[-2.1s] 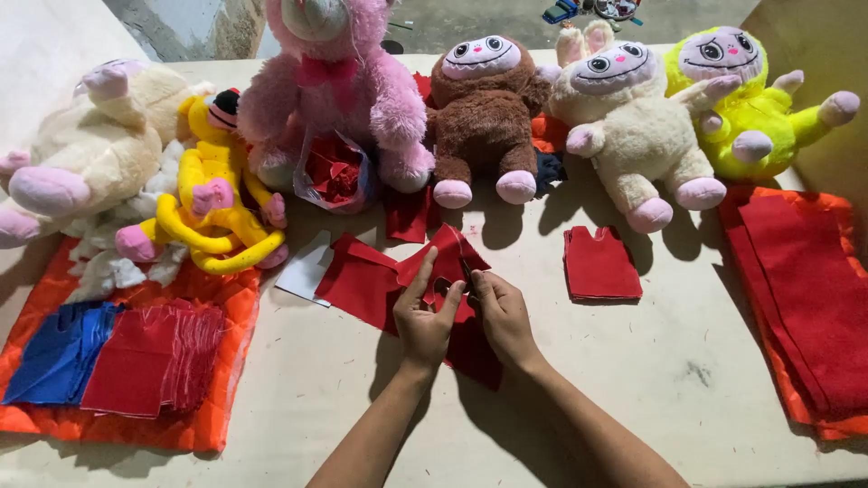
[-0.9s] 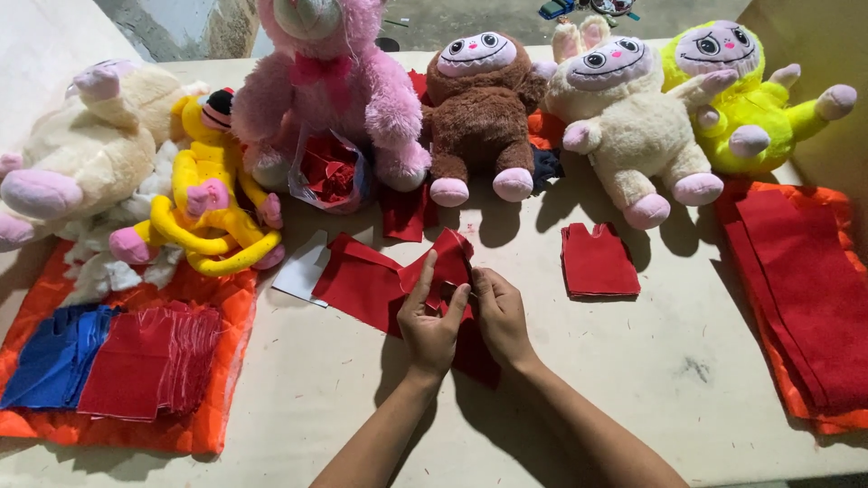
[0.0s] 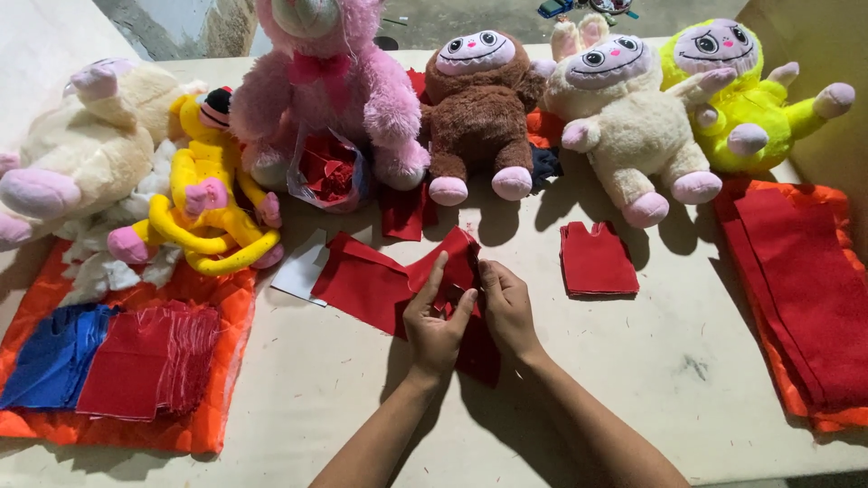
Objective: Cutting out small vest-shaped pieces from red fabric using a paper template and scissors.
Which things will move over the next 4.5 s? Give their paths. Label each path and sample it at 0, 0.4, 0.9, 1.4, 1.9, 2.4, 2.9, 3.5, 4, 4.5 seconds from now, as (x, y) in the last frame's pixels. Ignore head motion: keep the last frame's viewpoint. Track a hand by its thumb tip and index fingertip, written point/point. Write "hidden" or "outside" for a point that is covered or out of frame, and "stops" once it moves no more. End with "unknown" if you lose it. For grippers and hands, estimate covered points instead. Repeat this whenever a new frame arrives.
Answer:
small black thread snips: (479, 270) (479, 263) (483, 254) (480, 254) (519, 243) (498, 258) (477, 261) (474, 248) (472, 245) (478, 241)
vest-shaped red fabric piece: (446, 266) (446, 264) (448, 258) (448, 258) (447, 259) (450, 265) (431, 268) (417, 261) (426, 268) (425, 265)
left hand: (474, 293)/(441, 253) (476, 295)/(446, 255) (481, 299)/(453, 253) (477, 301)/(449, 258) (470, 297)/(445, 250) (390, 249)/(435, 237) (448, 283)/(441, 272) (433, 261)/(401, 238) (439, 265)/(409, 222) (404, 261)/(391, 260)
right hand: (483, 262)/(465, 287) (484, 254)/(467, 282) (493, 256)/(478, 274) (488, 253)/(476, 280) (502, 244)/(495, 240) (476, 267)/(489, 276) (456, 277)/(457, 276) (465, 269)/(457, 261) (461, 262)/(460, 261) (467, 257)/(464, 254)

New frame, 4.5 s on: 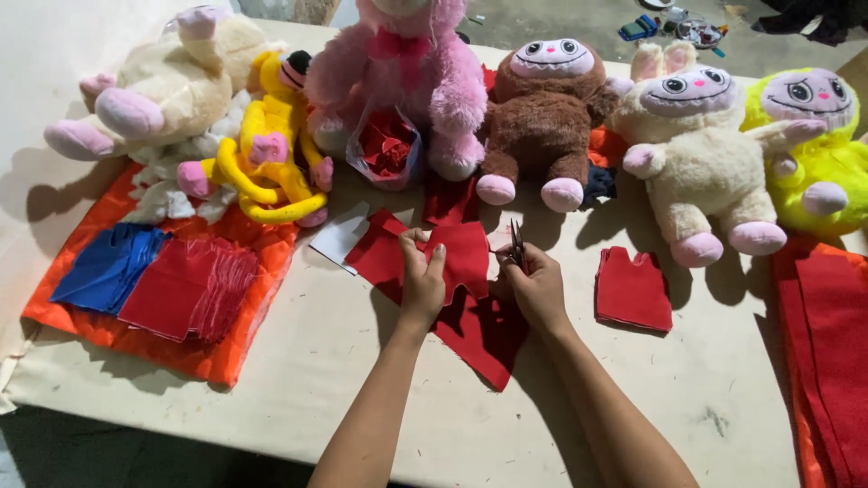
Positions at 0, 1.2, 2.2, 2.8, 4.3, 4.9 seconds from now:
small black thread snips: (517, 245) (502, 268) (505, 265) (507, 262) (516, 256) (518, 252)
vest-shaped red fabric piece: (458, 258) (465, 252) (475, 254) (478, 254) (485, 260) (491, 265)
left hand: (439, 250)/(428, 245) (475, 252)/(466, 226) (497, 265)/(479, 225) (499, 269)/(480, 225) (508, 279)/(490, 232) (514, 284)/(500, 237)
right hand: (501, 259)/(499, 255) (514, 252)/(499, 282) (512, 258)/(497, 273) (515, 258)/(501, 274) (526, 250)/(508, 265) (526, 248)/(509, 266)

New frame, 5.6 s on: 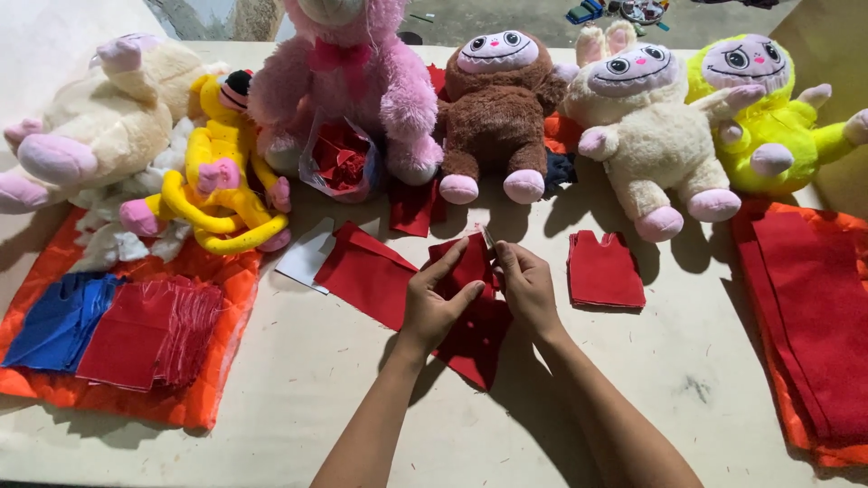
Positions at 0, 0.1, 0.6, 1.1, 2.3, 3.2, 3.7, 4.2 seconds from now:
small black thread snips: (491, 249) (488, 249) (489, 253) (489, 253) (482, 270) (491, 253) (478, 217) (465, 181)
vest-shaped red fabric piece: (462, 267) (462, 268) (458, 265) (458, 265) (388, 263) (399, 265) stops
small red fabric scrap: hidden hidden hidden hidden hidden (472, 265) (368, 148) hidden
left hand: (488, 285)/(470, 239) (488, 289)/(471, 241) (485, 284)/(464, 237) (486, 282)/(464, 235) (400, 242)/(366, 212) (464, 269)/(465, 263) (458, 285)/(462, 293) (406, 246)/(410, 244)
right hand: (500, 238)/(487, 268) (497, 241)/(483, 267) (494, 241)/(482, 268) (498, 240)/(486, 265) (489, 283)/(489, 271) (477, 276)/(476, 263) (365, 154)/(370, 137) (442, 180)/(456, 155)

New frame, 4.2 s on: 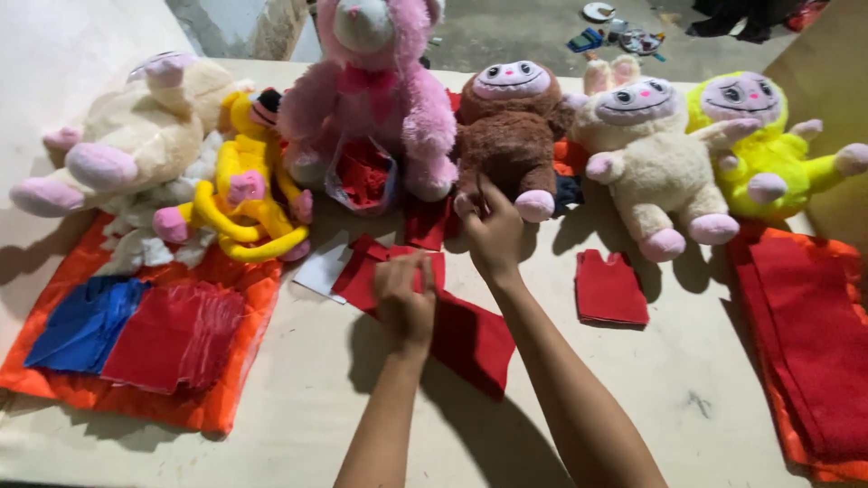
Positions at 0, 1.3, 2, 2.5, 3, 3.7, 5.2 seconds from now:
small black thread snips: (481, 199) (510, 266) (495, 276) (490, 284) (489, 280) (486, 282) (506, 260)
vest-shaped red fabric piece: (416, 274) (456, 285) (461, 300) (464, 300) (461, 299) (463, 299) (460, 289)
left hand: (425, 259)/(428, 257) (448, 249)/(453, 275) (476, 287)/(468, 288) (480, 285)/(475, 286) (478, 285)/(473, 285) (481, 288)/(476, 285) (454, 265)/(454, 282)
right hand: (460, 198)/(473, 175) (478, 274)/(481, 276) (512, 255)/(482, 293) (492, 274)/(493, 311) (494, 268)/(494, 307) (492, 272)/(489, 306) (513, 252)/(493, 282)

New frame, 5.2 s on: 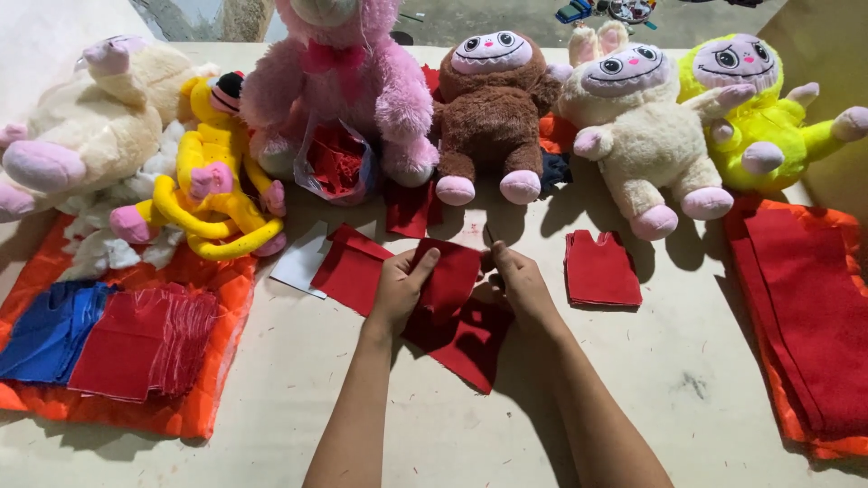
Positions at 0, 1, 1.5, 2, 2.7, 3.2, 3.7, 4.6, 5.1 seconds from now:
small black thread snips: (490, 245) (504, 250) (504, 242) (491, 257) (477, 270) stops
vest-shaped red fabric piece: (445, 278) (435, 251) (433, 248) (434, 249) stops
left hand: (437, 253)/(437, 271) (428, 228)/(441, 251) (459, 264)/(449, 254) (455, 249)/(446, 257) (461, 261)/(441, 239) (463, 259)/(440, 241) (463, 258)/(441, 243) (463, 261)/(438, 249) (460, 266)/(437, 255)
right hand: (496, 237)/(478, 269) (473, 265)/(478, 258) (494, 241)/(477, 252) (461, 271)/(466, 266) (484, 245)/(473, 286) (485, 249)/(473, 289) (484, 250)/(473, 291) (482, 247)/(477, 287) (487, 245)/(480, 288)

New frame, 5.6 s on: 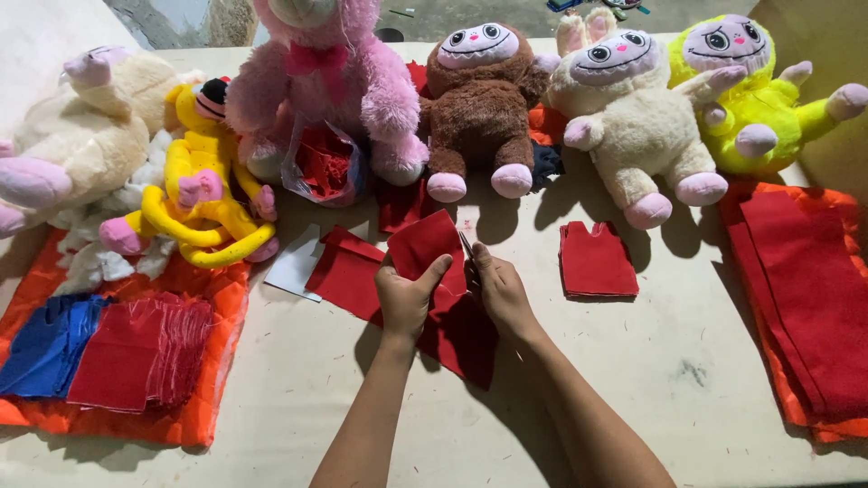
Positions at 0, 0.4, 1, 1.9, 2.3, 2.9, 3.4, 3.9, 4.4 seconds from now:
small black thread snips: (469, 256) (471, 256) (470, 255) (474, 252) (478, 251) (480, 251) stops
vest-shaped red fabric piece: (427, 252) (433, 253) (432, 252) (435, 254) (437, 256) (445, 263) (446, 265) stops
left hand: (453, 261)/(427, 248) (462, 260)/(435, 244) (460, 260)/(431, 245) (464, 258)/(435, 242) (466, 262)/(439, 245) (474, 267)/(449, 250) (475, 270)/(450, 253) stops
right hand: (474, 235)/(477, 284) (483, 243)/(472, 285) (484, 244)/(471, 283) (484, 239)/(478, 283) (488, 237)/(480, 282) (488, 236)/(479, 280) (489, 236)/(484, 281) stops

